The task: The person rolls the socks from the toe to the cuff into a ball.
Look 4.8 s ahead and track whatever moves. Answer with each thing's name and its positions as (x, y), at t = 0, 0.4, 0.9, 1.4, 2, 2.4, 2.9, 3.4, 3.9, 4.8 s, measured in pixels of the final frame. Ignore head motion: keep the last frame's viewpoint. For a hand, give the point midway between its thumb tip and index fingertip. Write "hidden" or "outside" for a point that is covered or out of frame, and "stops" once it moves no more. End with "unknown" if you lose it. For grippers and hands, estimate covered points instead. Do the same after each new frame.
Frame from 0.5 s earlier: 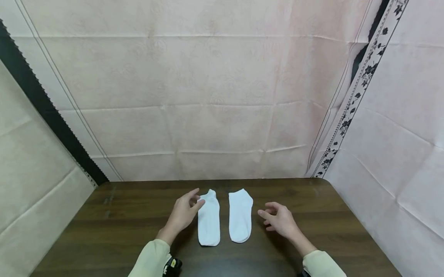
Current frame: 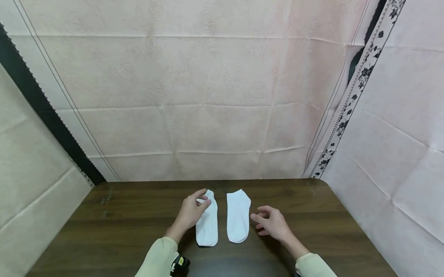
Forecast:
left hand: (207, 196) (215, 195) (221, 196) (224, 196) (227, 197) stops
right hand: (252, 213) (250, 215) (247, 218) (244, 220) (242, 221) (243, 223) (243, 224) (243, 225) (243, 224) (240, 221)

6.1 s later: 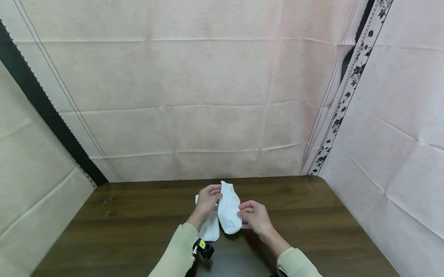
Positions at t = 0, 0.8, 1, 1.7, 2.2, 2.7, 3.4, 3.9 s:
white ankle sock: (229, 208) (219, 208) (217, 208) (209, 209) (208, 211) (207, 214) stops
left hand: (221, 190) (210, 190) (207, 190) (198, 191) (196, 194) (197, 198) (200, 201) (201, 201)
right hand: (236, 211) (226, 210) (224, 210) (216, 211) (215, 212) (214, 217) (212, 219) (210, 224)

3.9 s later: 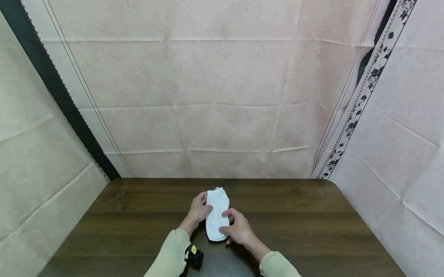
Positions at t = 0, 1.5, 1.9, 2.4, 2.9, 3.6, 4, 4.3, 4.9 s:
left hand: (210, 200) (210, 231) (209, 238) (210, 238) (210, 236) stops
right hand: (219, 223) (220, 233) (219, 237) (220, 237) (219, 236) (219, 236) (218, 235) (219, 234) (215, 238)

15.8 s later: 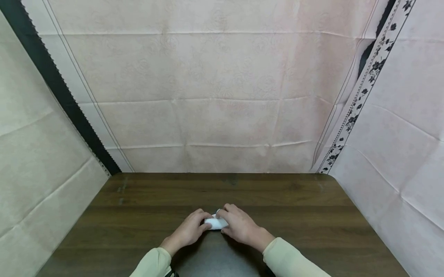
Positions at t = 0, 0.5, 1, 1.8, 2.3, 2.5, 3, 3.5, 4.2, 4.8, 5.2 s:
white ankle sock: (216, 222) (216, 223) (216, 224) (215, 222) (215, 219) (215, 219) (215, 208) (216, 201) (213, 204) (212, 205) (214, 202)
white ankle sock: (216, 223) (216, 223) (216, 224) (215, 222) (215, 219) (215, 219) (215, 208) (216, 201) (213, 204) (212, 205) (214, 202)
left hand: (212, 223) (213, 225) (212, 224) (212, 222) (212, 222) (212, 220) (210, 212) (213, 207) (215, 202) stops
right hand: (217, 225) (217, 225) (217, 225) (214, 223) (213, 220) (214, 216) (217, 201) (218, 197) (217, 196) (219, 198) (225, 192)

